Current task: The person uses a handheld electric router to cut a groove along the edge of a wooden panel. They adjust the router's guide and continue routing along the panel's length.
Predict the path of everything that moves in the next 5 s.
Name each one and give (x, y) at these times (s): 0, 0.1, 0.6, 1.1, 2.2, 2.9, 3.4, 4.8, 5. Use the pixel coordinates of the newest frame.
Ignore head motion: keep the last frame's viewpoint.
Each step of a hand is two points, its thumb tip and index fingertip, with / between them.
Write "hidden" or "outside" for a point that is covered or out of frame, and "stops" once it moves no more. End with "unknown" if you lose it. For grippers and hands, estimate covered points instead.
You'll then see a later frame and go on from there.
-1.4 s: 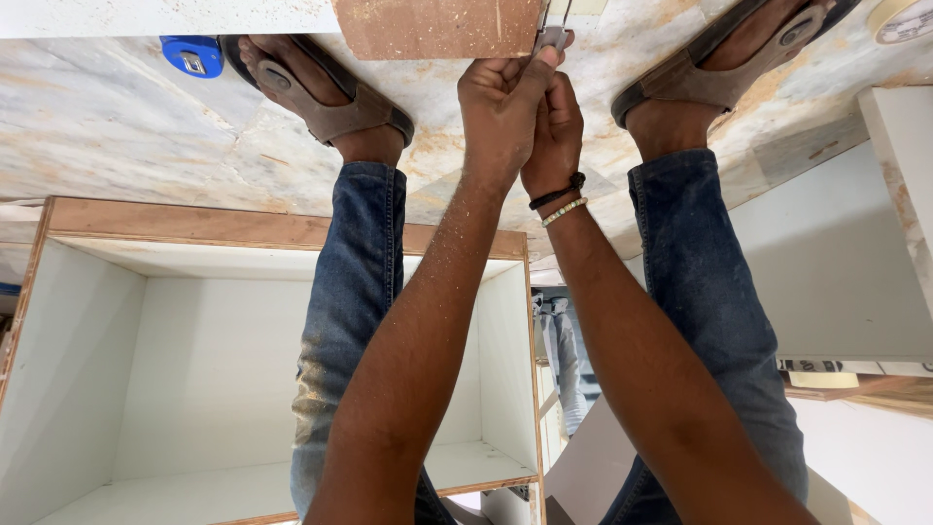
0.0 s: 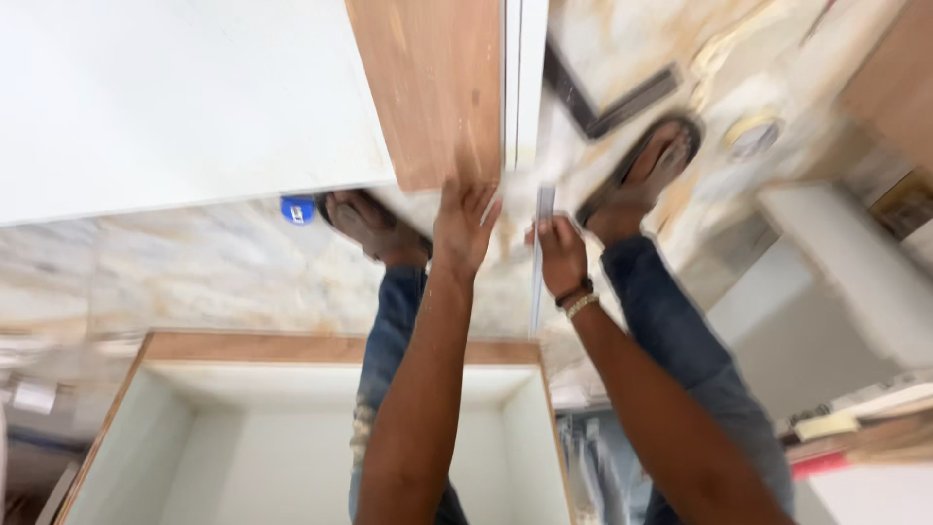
grey aluminium profile strip: (541, 260) (552, 277) (653, 425) hidden hidden hidden hidden hidden hidden
long brown plywood strip: (434, 90) (416, 29) outside stops
left hand: (449, 184)/(473, 178) (451, 186)/(472, 182) (453, 322)/(472, 318) outside unknown
right hand: (542, 224)/(534, 229) (559, 229)/(550, 231) (743, 380)/(707, 360) outside unknown

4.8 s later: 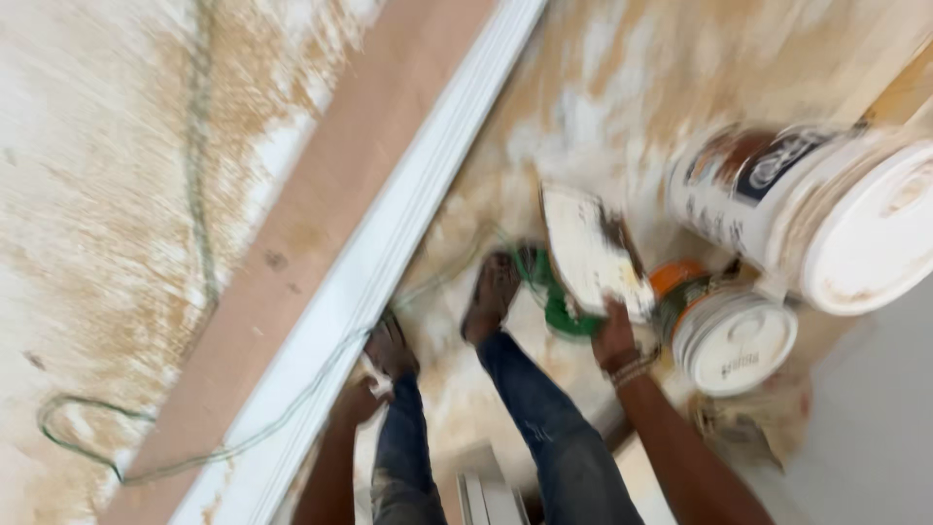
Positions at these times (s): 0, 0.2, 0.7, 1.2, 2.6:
green power cutter with white base plate: (583, 265) (613, 353) outside outside outside
green power cord: (219, 452) (219, 452) (150, 399) outside outside
left hand: (402, 384)/(378, 367) (416, 442)/(385, 367) outside unknown
right hand: (598, 317)/(601, 289) (610, 453)/(621, 404) outside outside outside

